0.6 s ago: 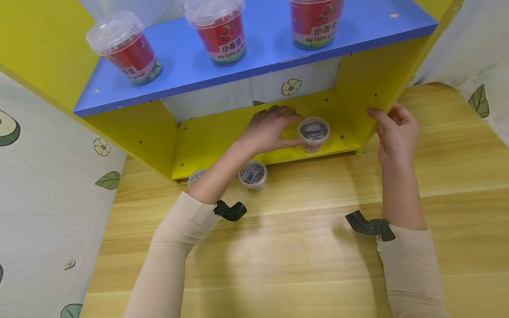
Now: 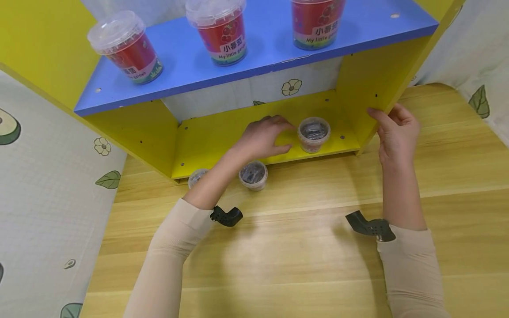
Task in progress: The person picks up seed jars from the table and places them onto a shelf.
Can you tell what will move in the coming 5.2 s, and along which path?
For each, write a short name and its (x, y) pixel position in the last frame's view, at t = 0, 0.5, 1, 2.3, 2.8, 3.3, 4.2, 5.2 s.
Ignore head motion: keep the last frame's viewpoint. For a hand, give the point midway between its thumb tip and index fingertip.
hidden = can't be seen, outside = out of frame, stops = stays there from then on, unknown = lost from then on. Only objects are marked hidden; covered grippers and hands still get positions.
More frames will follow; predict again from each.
left hand: (303, 139) (299, 150) (295, 158) (285, 168) (283, 171) (278, 175) stops

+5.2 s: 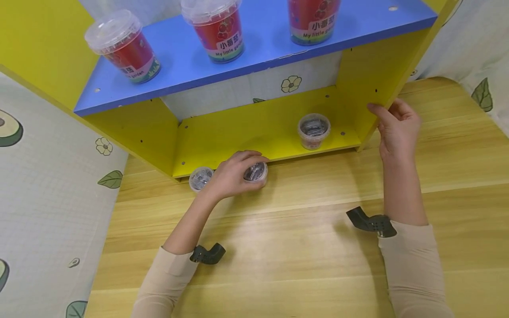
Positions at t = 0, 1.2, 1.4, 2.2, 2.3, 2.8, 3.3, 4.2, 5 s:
small clear seed jar: (255, 173) (252, 158) (252, 154) (253, 143) stops
left hand: (276, 172) (272, 156) (273, 152) (274, 142) (274, 142) stops

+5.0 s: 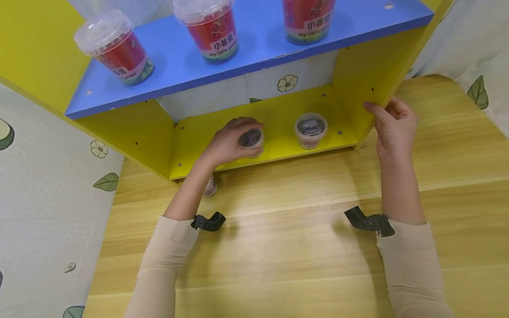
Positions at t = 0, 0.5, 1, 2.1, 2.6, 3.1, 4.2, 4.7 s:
left hand: (271, 138) (266, 135) (262, 140) (247, 151) (235, 163) (224, 174) (220, 181) (220, 181)

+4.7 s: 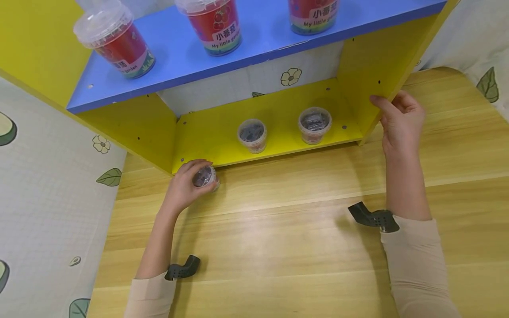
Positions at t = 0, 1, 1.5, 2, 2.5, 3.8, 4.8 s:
small clear seed jar: (206, 178) (204, 174) (200, 170) (191, 155) (186, 146) stops
left hand: (222, 176) (219, 171) (216, 166) (206, 146) (202, 138) stops

